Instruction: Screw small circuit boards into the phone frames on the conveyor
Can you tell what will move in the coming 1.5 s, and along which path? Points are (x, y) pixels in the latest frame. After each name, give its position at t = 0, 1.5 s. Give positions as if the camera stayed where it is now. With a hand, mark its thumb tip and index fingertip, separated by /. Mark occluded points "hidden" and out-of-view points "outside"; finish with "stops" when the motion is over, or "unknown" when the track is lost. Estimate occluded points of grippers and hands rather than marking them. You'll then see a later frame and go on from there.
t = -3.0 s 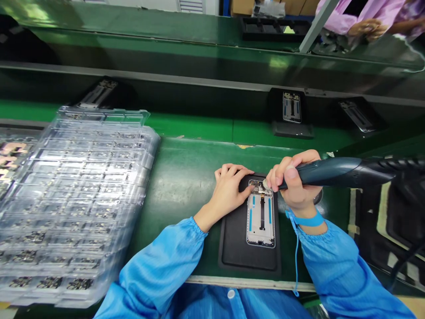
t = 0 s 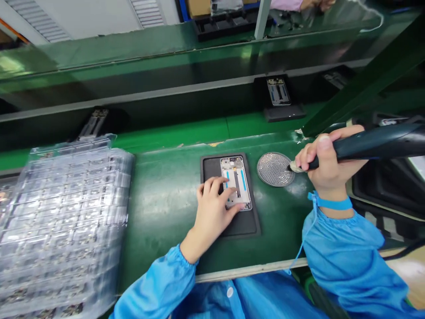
black tray with phone frame: (230, 193) (237, 186)
left hand: (239, 205)/(236, 191) (245, 195)/(236, 165)

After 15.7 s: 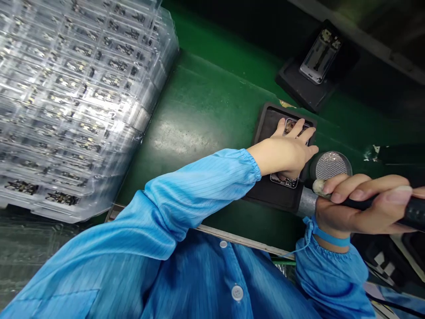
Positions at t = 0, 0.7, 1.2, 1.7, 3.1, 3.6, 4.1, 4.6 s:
dark electric screwdriver: (387, 201) outside outside outside outside outside outside (415, 156)
black tray with phone frame: (282, 157) (229, 97) outside stops
black tray with phone frame: (317, 65) (317, 65) (333, 67) (246, 166) (250, 190) (255, 157) stops
left hand: (276, 170)/(314, 150) (215, 136)/(237, 124) (311, 100)/(314, 76) (214, 184)/(220, 178) (258, 155)/(265, 146) (257, 163)/(264, 158) (261, 165)/(266, 160) (263, 166)/(267, 161)

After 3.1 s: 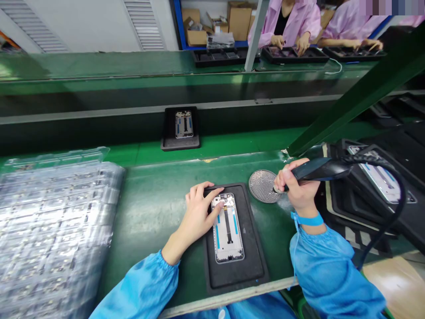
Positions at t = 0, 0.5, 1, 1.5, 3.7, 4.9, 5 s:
dark electric screwdriver: (315, 170) (261, 181) (252, 179) (248, 184) hidden hidden (305, 185)
black tray with phone frame: (232, 237) (218, 203) stops
left hand: (219, 202)/(223, 191) (222, 209)/(227, 201) (225, 209)/(229, 202) (227, 209)/(230, 202) (200, 223)/(201, 226) (222, 216)/(220, 217) (223, 217)/(220, 215)
right hand: (282, 170)/(291, 172) (224, 192)/(238, 184) (222, 189)/(235, 184) (216, 193)/(232, 188) unknown

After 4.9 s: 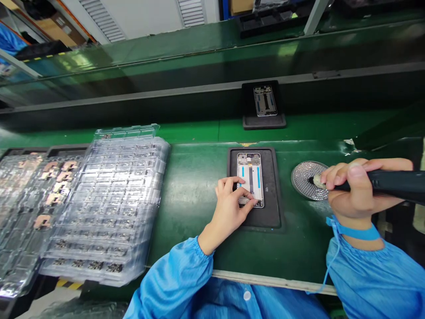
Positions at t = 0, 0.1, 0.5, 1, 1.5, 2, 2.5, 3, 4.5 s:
dark electric screwdriver: hidden (381, 183) outside (421, 171) (418, 173) (423, 174) (335, 185) (326, 188) (331, 200)
left hand: (252, 200)/(250, 200) (253, 200)/(251, 198) (255, 203)/(257, 179) (259, 198)/(266, 180) (259, 197)/(266, 180) (261, 198)/(269, 179) (265, 198)/(272, 178) (267, 199)/(273, 179) (273, 205)/(276, 205)

